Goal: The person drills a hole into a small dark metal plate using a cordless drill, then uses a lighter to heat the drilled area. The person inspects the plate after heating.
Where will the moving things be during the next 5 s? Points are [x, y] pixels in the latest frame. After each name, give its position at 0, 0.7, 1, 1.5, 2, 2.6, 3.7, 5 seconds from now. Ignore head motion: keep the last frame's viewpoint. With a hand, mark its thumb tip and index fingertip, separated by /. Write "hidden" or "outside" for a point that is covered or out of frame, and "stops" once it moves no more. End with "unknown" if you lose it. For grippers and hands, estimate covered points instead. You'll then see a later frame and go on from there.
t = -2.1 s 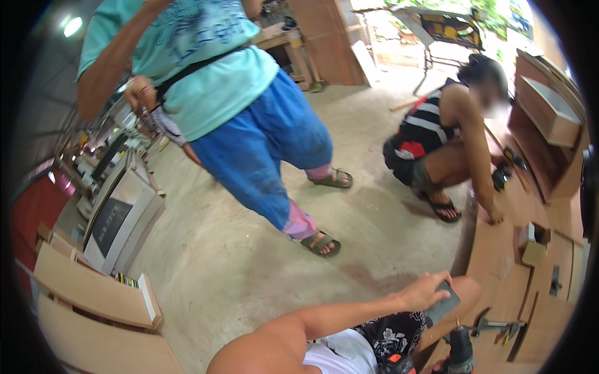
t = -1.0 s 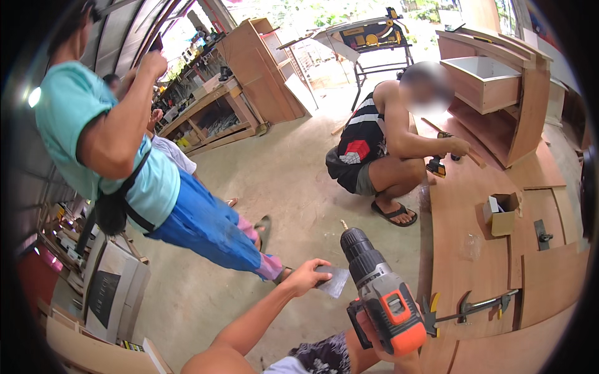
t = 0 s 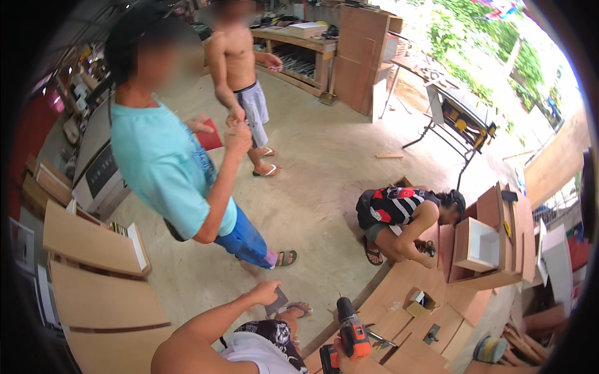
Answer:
dark square plate: [276, 301] [244, 296] [241, 296] [223, 290] [242, 292] [226, 281] [230, 326] [273, 321]
orange and gray cordless drill: [351, 332] [330, 346] [316, 346] [298, 344] [295, 349] [322, 367] outside outside
left hand: [275, 296]/[279, 284] [242, 287]/[238, 279] [237, 287]/[233, 280] [217, 285]/[213, 276] [235, 289]/[236, 274] [216, 268]/[220, 267] [215, 302]/[220, 291] [256, 301]/[306, 288]
right hand: [337, 341]/[344, 335] [315, 353]/[324, 347] [301, 355]/[313, 349] [284, 353]/[298, 346] [281, 358]/[293, 351] [306, 373]/[317, 366] outside outside/[298, 373]

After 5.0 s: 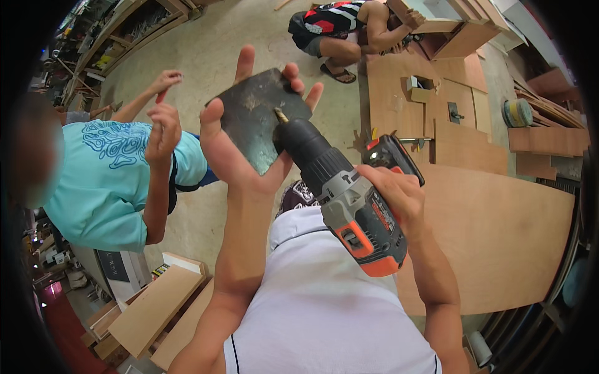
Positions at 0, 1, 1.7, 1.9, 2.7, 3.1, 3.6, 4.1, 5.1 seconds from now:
dark square plate: [258, 117] [285, 140] [286, 146] [289, 147] [305, 149] [310, 149] [306, 150] [304, 154] [304, 155]
orange and gray cordless drill: [348, 204] [353, 209] [350, 213] [349, 212] [348, 215] [349, 217] [351, 215] [343, 220] [344, 220]
left hand: [210, 104]/[252, 48] [260, 108]/[309, 89] [260, 113]/[301, 102] [264, 115]/[305, 104] [280, 122]/[323, 111] [287, 123]/[330, 116] [276, 123]/[324, 116] [274, 129]/[322, 123] [277, 131]/[322, 124]
right hand: [355, 198]/[355, 163] [361, 213]/[356, 181] [361, 216]/[353, 184] [360, 216]/[353, 184] [359, 219]/[353, 189] [355, 222]/[351, 190] [359, 221]/[355, 190] [353, 224]/[348, 194] [354, 226]/[349, 195]

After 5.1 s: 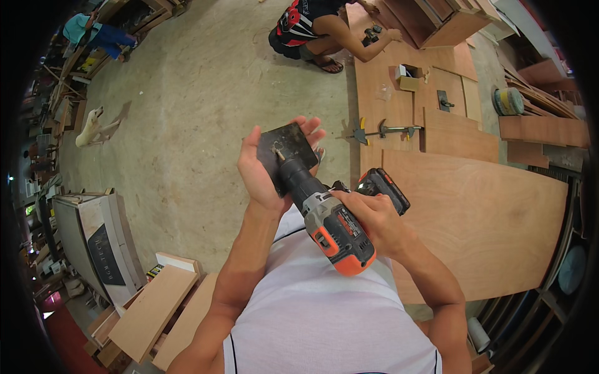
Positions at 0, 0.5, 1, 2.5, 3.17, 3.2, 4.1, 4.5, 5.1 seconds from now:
orange and gray cordless drill: [330, 219] [331, 216] [334, 220] hidden [333, 223] [333, 223] [338, 227] [336, 232] [336, 232]
left hand: [257, 128]/[304, 119] [258, 125]/[305, 118] [262, 126]/[310, 119] [253, 130]/[309, 124] [261, 132]/[316, 127] stops

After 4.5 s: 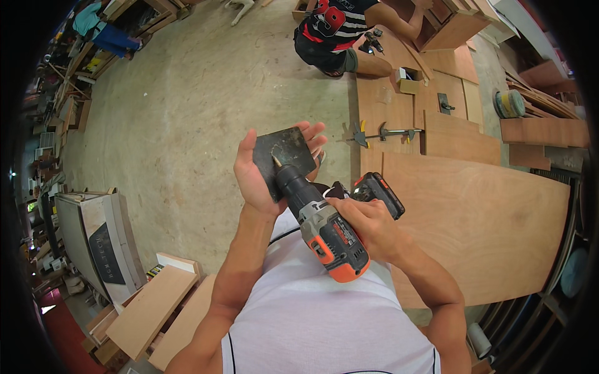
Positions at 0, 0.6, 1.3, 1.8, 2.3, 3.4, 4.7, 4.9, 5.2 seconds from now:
dark square plate: [283, 155] [282, 156] [282, 158] [277, 157] [262, 153] [273, 164] [280, 165] stops
orange and gray cordless drill: [327, 228] [327, 228] [332, 218] [337, 217] [351, 231] [346, 239] stops
right hand: [337, 228]/[329, 202] [337, 229]/[331, 202] [341, 224]/[338, 193] [341, 224]/[339, 193] [353, 232]/[351, 200] [351, 239]/[345, 207] [354, 241]/[347, 210] stops

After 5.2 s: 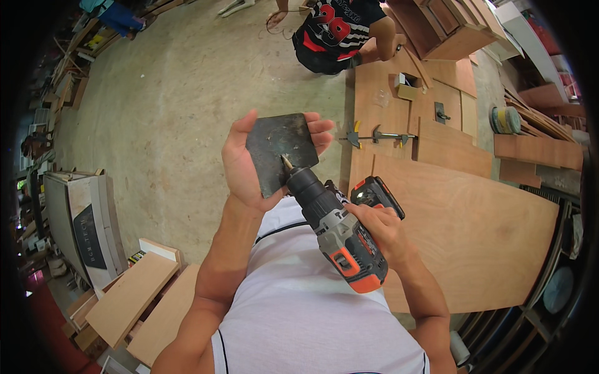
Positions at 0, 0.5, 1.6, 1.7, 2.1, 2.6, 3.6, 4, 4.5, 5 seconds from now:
dark square plate: [280, 150] [278, 148] [277, 145] [276, 144] [274, 143] [278, 145] [278, 138] [278, 141] [256, 145] [236, 161]
orange and gray cordless drill: [343, 234] [341, 236] [341, 233] [341, 232] [338, 231] [338, 232] [367, 201] [366, 200] [376, 206] [364, 205]
left hand: [249, 110]/[313, 114] [245, 109]/[311, 112] [241, 105]/[308, 108] [240, 106]/[307, 108] [237, 106]/[305, 106] [243, 109]/[310, 109] [234, 110]/[313, 95] [239, 113]/[309, 92] [220, 132]/[275, 69] [203, 147]/[237, 102]
right hand: [348, 236]/[343, 204] [346, 239]/[343, 204] [347, 237]/[344, 204] [345, 237]/[342, 204] [344, 234]/[340, 202] [342, 236]/[341, 202] [350, 208]/[354, 187] [355, 206]/[362, 186] [351, 223]/[361, 197] [344, 232]/[350, 211]

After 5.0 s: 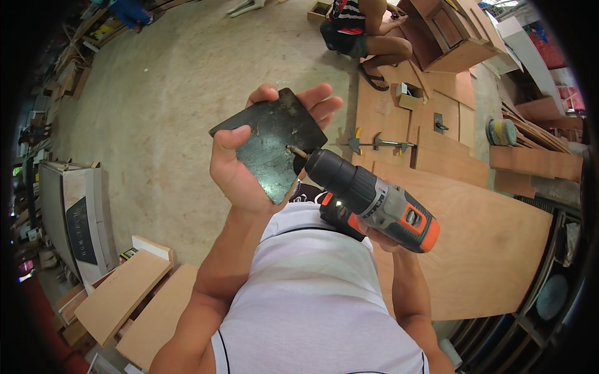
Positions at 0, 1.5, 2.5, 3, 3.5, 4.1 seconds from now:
dark square plate: [272, 141] [241, 150] [250, 125] [265, 117] [274, 113] [267, 111]
orange and gray cordless drill: [376, 201] [384, 176] [392, 169] [392, 166] [392, 160] [391, 158]
left hand: [241, 124]/[278, 85] [213, 156]/[264, 71] [158, 140]/[284, 76] [175, 121]/[304, 76] [201, 113]/[310, 69] [189, 106]/[296, 73]
right hand: [356, 227]/[363, 206] [375, 210]/[361, 183] [381, 212]/[367, 175] [385, 202]/[365, 171] [383, 196]/[367, 166] [383, 193]/[367, 169]

